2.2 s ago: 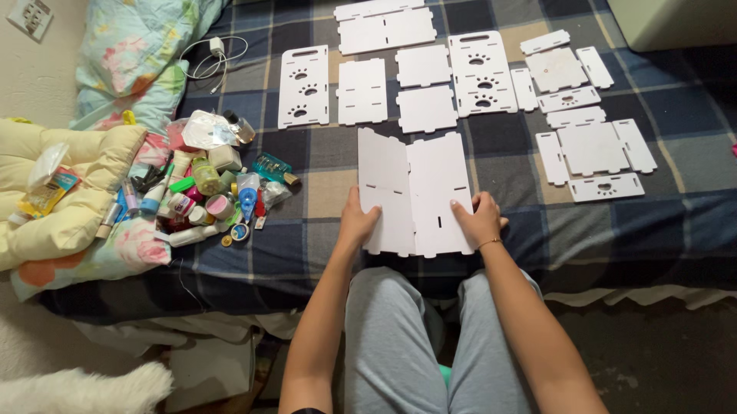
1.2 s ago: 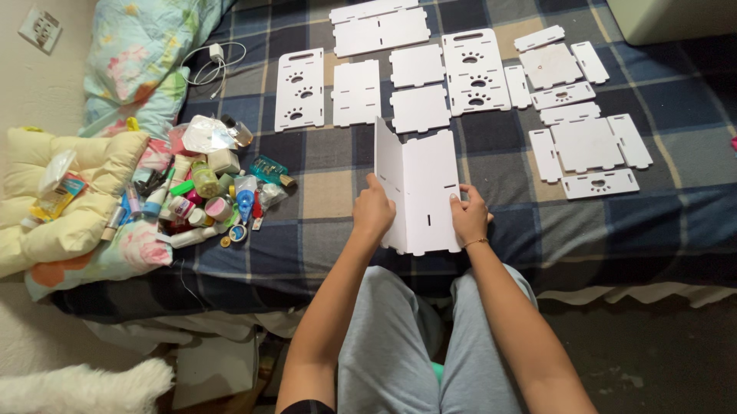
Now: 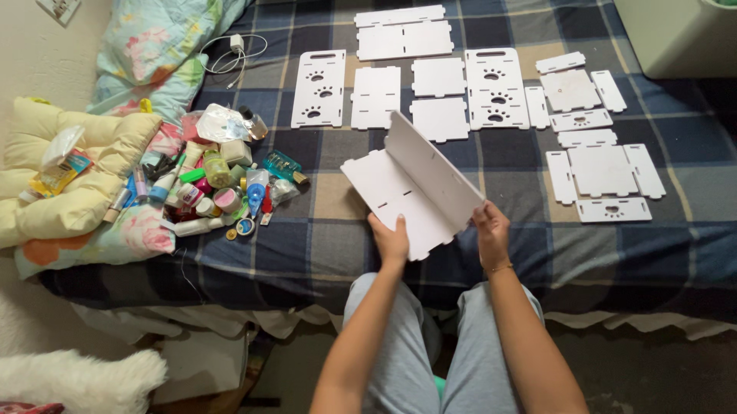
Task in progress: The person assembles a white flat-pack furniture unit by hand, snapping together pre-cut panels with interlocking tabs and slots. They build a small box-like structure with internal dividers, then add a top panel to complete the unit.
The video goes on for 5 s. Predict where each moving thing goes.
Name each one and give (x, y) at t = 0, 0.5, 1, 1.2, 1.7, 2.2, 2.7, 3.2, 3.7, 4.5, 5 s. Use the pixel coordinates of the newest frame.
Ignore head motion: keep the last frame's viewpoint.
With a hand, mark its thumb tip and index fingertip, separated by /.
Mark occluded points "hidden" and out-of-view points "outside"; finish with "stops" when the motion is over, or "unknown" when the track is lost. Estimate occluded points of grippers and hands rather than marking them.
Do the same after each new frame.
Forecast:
white L-shaped panel assembly: (415, 186) (432, 179) (432, 177) (431, 180) (429, 193) (429, 187) stops
left hand: (401, 217)/(378, 210) (452, 228)/(435, 224) (375, 182)/(351, 173) (386, 192)/(359, 185) (374, 202)/(367, 201) (374, 208)/(365, 198) stops
right hand: (476, 203)/(468, 206) (488, 184)/(494, 164) (511, 185)/(516, 173) (494, 187)/(500, 174) (486, 199)/(493, 184) (480, 219)/(496, 196) (477, 224)/(489, 197) (479, 220)/(495, 195) stops

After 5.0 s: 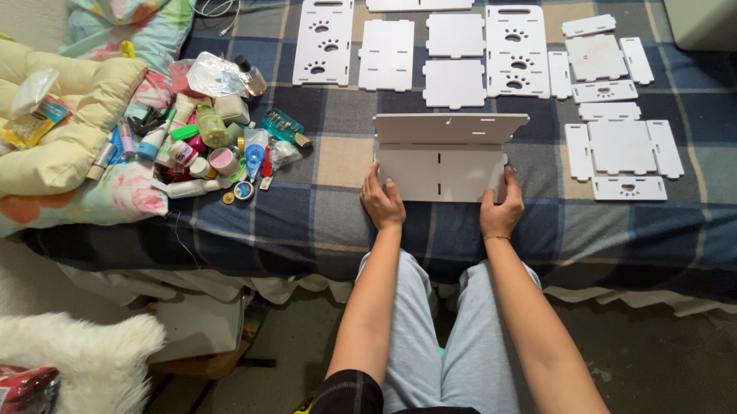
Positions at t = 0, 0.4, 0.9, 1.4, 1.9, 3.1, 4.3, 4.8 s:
left hand: (389, 178)/(376, 163) (389, 178)/(376, 163) (389, 178)/(377, 163) (390, 179)/(379, 164) (389, 178)/(378, 163) (388, 177)/(372, 165) (400, 189)/(370, 164) (398, 191)/(368, 163)

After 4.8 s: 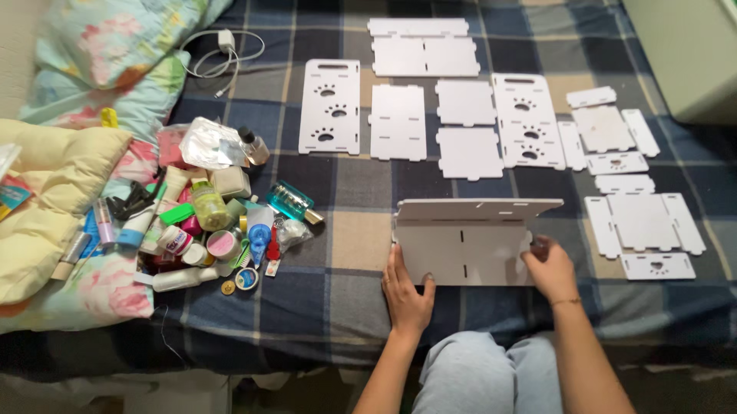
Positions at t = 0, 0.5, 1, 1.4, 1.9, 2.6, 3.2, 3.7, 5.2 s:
white L-shaped panel assembly: (466, 237) (471, 231) (475, 231) (476, 244) (488, 258) (488, 267) (494, 275) (489, 270) (471, 225)
left hand: (429, 276)/(395, 246) (415, 247)/(381, 225) (408, 244)/(393, 225) (401, 262)/(398, 254) (393, 248)/(397, 272) (406, 261)/(399, 277) (408, 288)/(401, 271) (401, 330)/(393, 256) (391, 160)/(372, 161)
right hand: (525, 255)/(540, 240) (522, 251)/(540, 231) (531, 253)/(537, 233) (554, 269)/(546, 251) (574, 261)/(572, 275) (570, 264)/(561, 257) (565, 295)/(563, 262) (534, 319)/(553, 254) (505, 289)/(537, 234)

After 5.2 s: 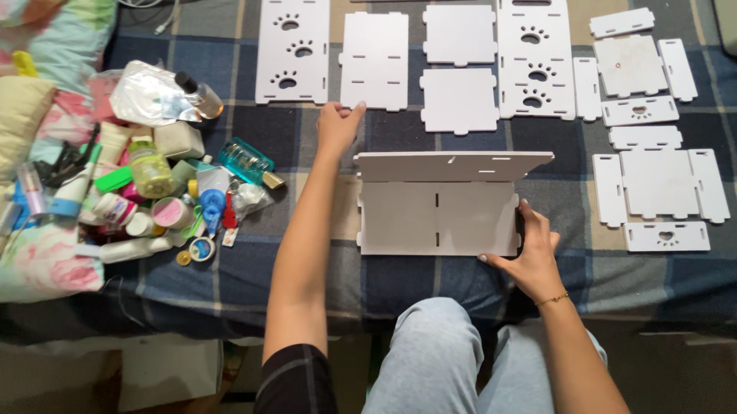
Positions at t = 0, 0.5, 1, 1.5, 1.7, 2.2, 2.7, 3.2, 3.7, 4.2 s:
white L-shaped panel assembly: (441, 198) (441, 197) (442, 199) (441, 209) (441, 209) (441, 209) (441, 184) (429, 180) stops
white rectangular divider panel with four slots: (374, 61) (378, 56) (377, 51) (354, 22) (389, 37) (550, 269) (558, 262) (497, 219) (489, 205) (481, 202)
left hand: (363, 107)/(342, 107) (377, 102)/(342, 96) (356, 93)/(340, 96) (319, 82)/(309, 87) (319, 103)/(306, 98) (443, 234)/(440, 222) (433, 248)/(439, 243) (425, 241)/(433, 238) stops
right hand: (482, 261)/(525, 200) (482, 261)/(523, 197) (481, 262)/(521, 199) (485, 259)/(535, 205) (526, 248)/(561, 215) (545, 296)/(535, 304) (530, 284)/(519, 285) (479, 243)/(475, 246) (468, 229)/(465, 237) (464, 227)/(461, 234)

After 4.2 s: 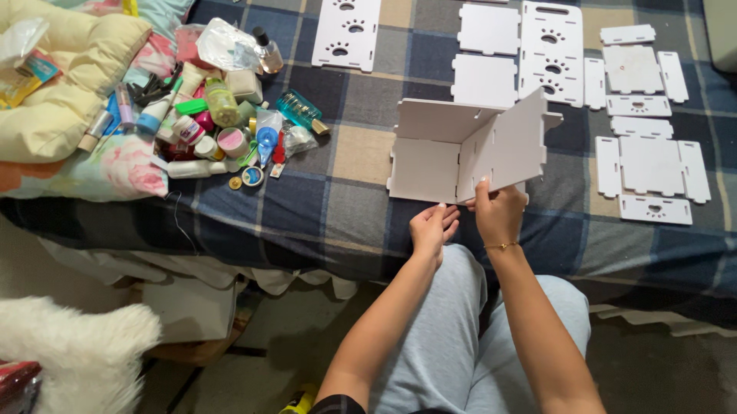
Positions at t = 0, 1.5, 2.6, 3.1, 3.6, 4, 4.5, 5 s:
white rectangular divider panel with four slots: (502, 149) (513, 136) (504, 140) (504, 150) (496, 155) (497, 150) (491, 149) (490, 150)
left hand: (440, 205)/(446, 207) (460, 196)/(460, 199) (466, 202)/(468, 211) (465, 207)/(469, 205) (445, 157)/(452, 144) (505, 155)/(481, 114) (466, 101)/(474, 98) (467, 114)/(478, 111)
right hand: (483, 176)/(479, 185) (489, 166)/(494, 172) (487, 177)/(492, 178) (484, 183)/(490, 185) (477, 182)/(478, 189) (474, 182)/(482, 172) (471, 179)/(475, 179) (470, 177)/(473, 178)

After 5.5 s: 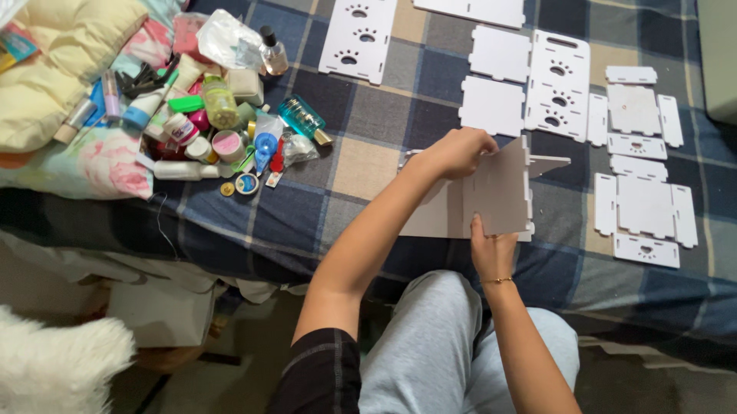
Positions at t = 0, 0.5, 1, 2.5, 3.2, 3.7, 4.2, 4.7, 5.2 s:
white L-shaped panel assembly: (455, 195) (478, 214) (487, 206) (480, 208) (469, 203) (452, 194) (433, 179) stops
white rectangular divider panel with four slots: (496, 192) (495, 209) (484, 190) (485, 196) (479, 195) (457, 184) (430, 174) (432, 180) (432, 180)
left hand: (469, 157)/(494, 150) (453, 237)/(496, 150) (482, 256)/(503, 158) (478, 261)/(506, 160) (448, 262)/(440, 207) (426, 238)/(426, 201) (405, 228)/(406, 188) stops
right hand: (477, 215)/(480, 213) (461, 254)/(472, 247) (469, 252)/(472, 244) (535, 211)/(544, 186) (511, 232)/(551, 204) (497, 230)/(533, 194) (523, 170)/(518, 170) (505, 148)/(504, 153) (516, 141)/(512, 151)

